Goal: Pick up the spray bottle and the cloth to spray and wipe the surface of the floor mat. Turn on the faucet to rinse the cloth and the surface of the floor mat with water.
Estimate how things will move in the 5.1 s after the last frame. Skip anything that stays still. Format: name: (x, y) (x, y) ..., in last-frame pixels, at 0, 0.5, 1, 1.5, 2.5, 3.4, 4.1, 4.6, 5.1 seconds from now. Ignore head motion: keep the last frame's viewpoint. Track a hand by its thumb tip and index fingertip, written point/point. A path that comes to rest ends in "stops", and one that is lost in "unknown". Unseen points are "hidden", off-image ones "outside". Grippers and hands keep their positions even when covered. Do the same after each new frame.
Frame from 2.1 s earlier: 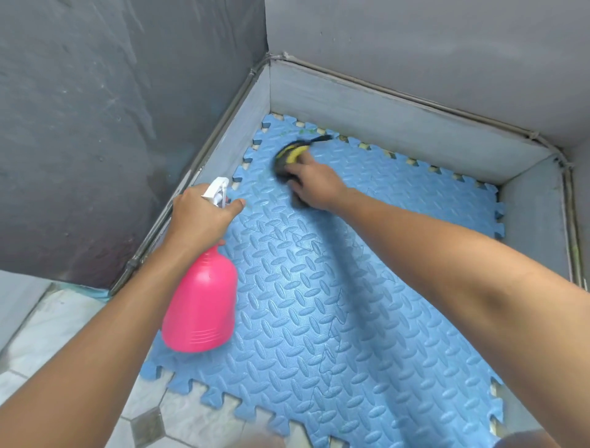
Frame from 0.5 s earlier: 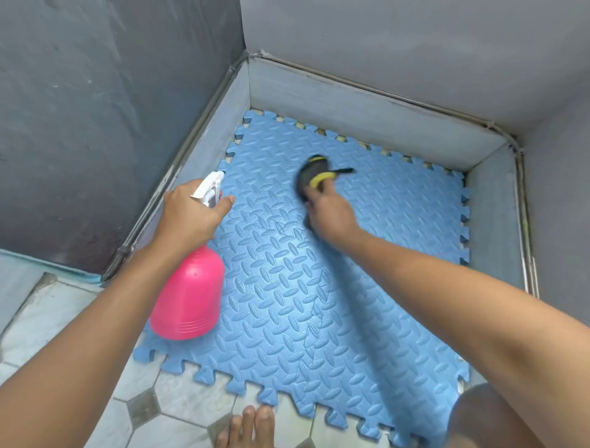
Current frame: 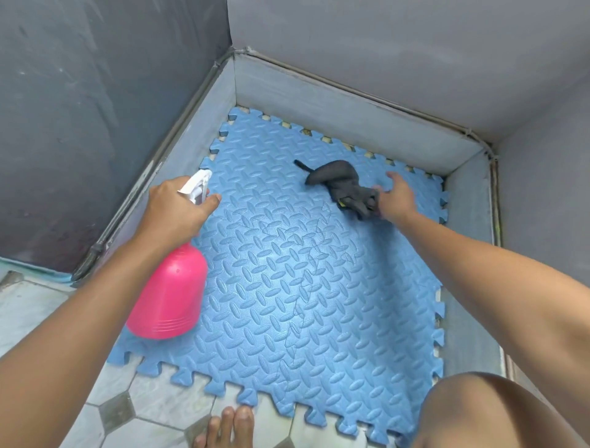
pink spray bottle: (170, 285) (166, 285) (163, 285) (161, 285) (167, 286) (72, 381) (31, 346) outside outside
dark gray and yellow cloth: (343, 187) (304, 181) (312, 132) (211, 194) (354, 196) (161, 287) (199, 252) (229, 268) outside
left hand: (219, 193)/(198, 206) (210, 191)/(192, 199) (194, 185)/(182, 195) (191, 187)/(180, 195) (236, 201)/(223, 204) (112, 299)/(86, 281) unknown
right hand: (376, 188)/(385, 176) (290, 203)/(299, 183) (313, 145)/(322, 139) (228, 216)/(221, 202) (360, 215)/(365, 201) (179, 319)/(175, 298) (211, 281)/(208, 262) (242, 261)/(231, 249) outside

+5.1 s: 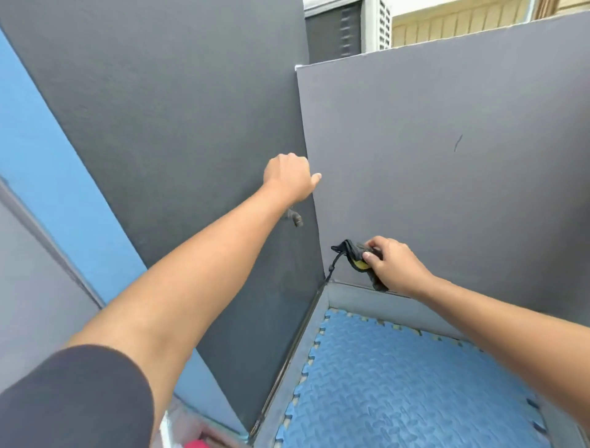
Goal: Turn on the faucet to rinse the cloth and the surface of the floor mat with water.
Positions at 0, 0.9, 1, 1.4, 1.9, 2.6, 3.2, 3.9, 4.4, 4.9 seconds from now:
dark gray and yellow cloth: (360, 258) (353, 266) (354, 259) (355, 253) (353, 251) (360, 278) (354, 398) (471, 365) (340, 342) (477, 375)
left hand: (316, 173)/(294, 175) (321, 182)/(291, 194) (321, 181)/(292, 195) (319, 181)/(291, 194) (319, 181)/(293, 193) (330, 192)/(317, 179) (326, 400)/(315, 388) (323, 400)/(313, 383) stops
right hand: (366, 253)/(364, 252) (362, 252)/(360, 258) (364, 248)/(363, 253) (365, 244)/(364, 247) (362, 242)/(361, 245) (369, 270)/(369, 271) (365, 420)/(361, 407) (458, 372)/(469, 369) (356, 353)/(354, 344) (476, 395)/(481, 385)

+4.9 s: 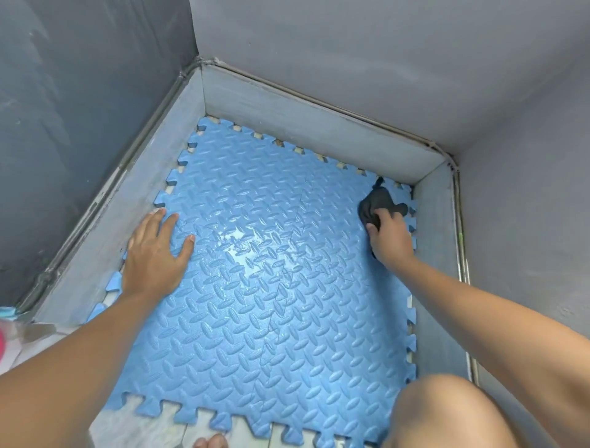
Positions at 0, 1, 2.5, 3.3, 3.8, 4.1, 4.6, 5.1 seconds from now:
dark gray and yellow cloth: (379, 205) (320, 185) (325, 169) (269, 253) (187, 279) (274, 307) (309, 297) (384, 275)
left hand: (188, 237)/(172, 216) (188, 236)/(173, 217) (181, 253)/(170, 232) (118, 323)/(122, 299) (112, 330)/(122, 300) (114, 331)/(121, 302) (218, 260)/(201, 232) (216, 259)/(197, 232)
right hand: (372, 224)/(378, 214) (308, 197)/(318, 192) (334, 183)/(340, 169) (297, 255)/(281, 235) (217, 310)/(194, 291) (304, 305)/(278, 300) (339, 319)/(319, 308) (411, 275)/(392, 265)

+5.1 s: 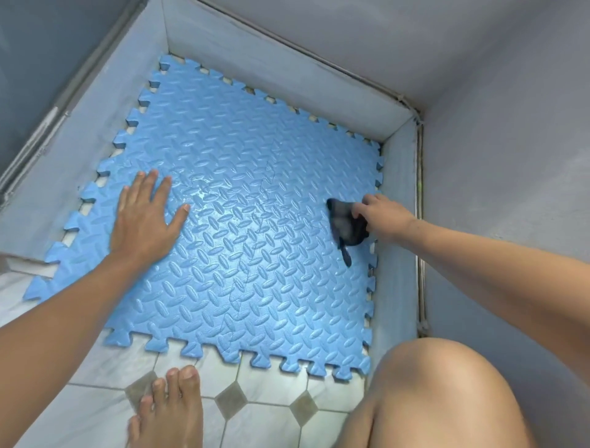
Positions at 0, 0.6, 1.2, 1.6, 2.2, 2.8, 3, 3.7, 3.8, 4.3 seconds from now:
dark gray and yellow cloth: (347, 224) (321, 345) (237, 197) (333, 131) (177, 74) (354, 144) (292, 131) outside outside outside
left hand: (183, 204)/(162, 177) (183, 205)/(163, 178) (184, 205)/(164, 178) (183, 203)/(162, 178) (183, 203)/(163, 178) (183, 204)/(163, 177) (173, 215)/(159, 196) (20, 286)/(40, 291) outside outside
right hand: (371, 224)/(355, 215) (335, 317)/(325, 324) (250, 230)/(240, 215) (344, 155)/(345, 143) (199, 124)/(195, 114) (364, 169)/(367, 160) (302, 161)/(304, 149) (80, 302)/(15, 291) (84, 299)/(15, 286) (107, 277)/(79, 275)

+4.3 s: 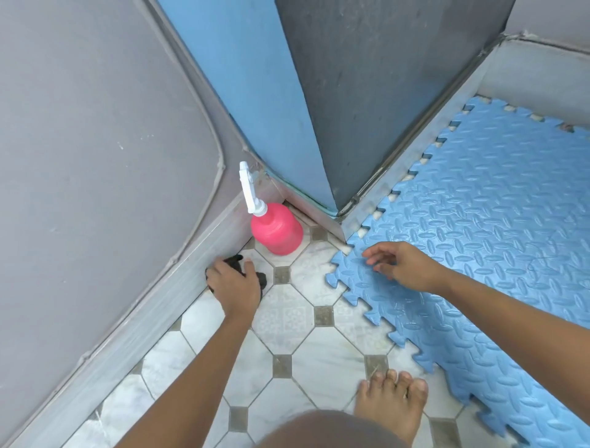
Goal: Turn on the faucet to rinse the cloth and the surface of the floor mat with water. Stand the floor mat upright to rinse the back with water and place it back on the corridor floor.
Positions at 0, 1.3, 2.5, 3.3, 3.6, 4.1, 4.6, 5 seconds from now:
dark gray and yellow cloth: (236, 268) (240, 289) stops
blue foam floor mat: (507, 254) outside (587, 145) outside (556, 145) (566, 159) (533, 173) (535, 181)
left hand: (250, 262)/(225, 261) (512, 126)/(470, 140) outside outside outside outside/(403, 18) outside/(396, 9) outside
right hand: (379, 267)/(366, 258) (559, 130)/(552, 128) unknown

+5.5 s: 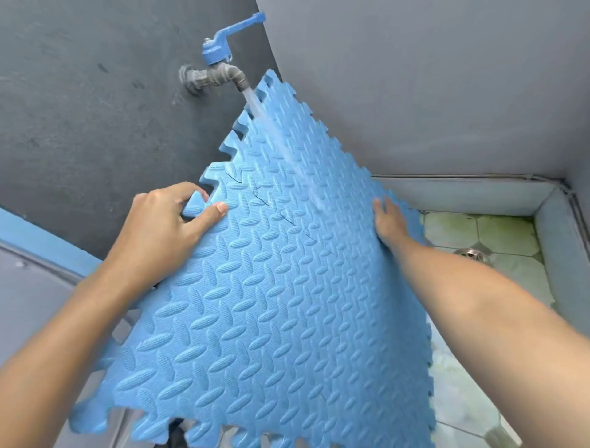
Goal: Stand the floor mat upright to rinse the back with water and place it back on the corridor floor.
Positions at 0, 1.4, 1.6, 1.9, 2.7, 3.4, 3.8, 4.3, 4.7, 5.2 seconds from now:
blue foam floor mat: (309, 286) (309, 260) (301, 270) (306, 266) (304, 272) (308, 193) outside hidden hidden hidden
blue faucet handle: (230, 34) (230, 34) (230, 34) (230, 34) (233, 37) (237, 24) (237, 24) (237, 24) hidden hidden
left hand: (227, 202)/(212, 210) (230, 176)/(212, 189) (230, 176)/(207, 187) (231, 162)/(206, 176) (232, 170)/(211, 184) (250, 140)/(241, 144) outside unknown
right hand: (374, 199)/(383, 202) (260, 294)/(269, 252) (375, 333)/(392, 307) (344, 238)/(353, 232) (241, 5)/(243, 36) (376, 68)/(343, 70) outside unknown

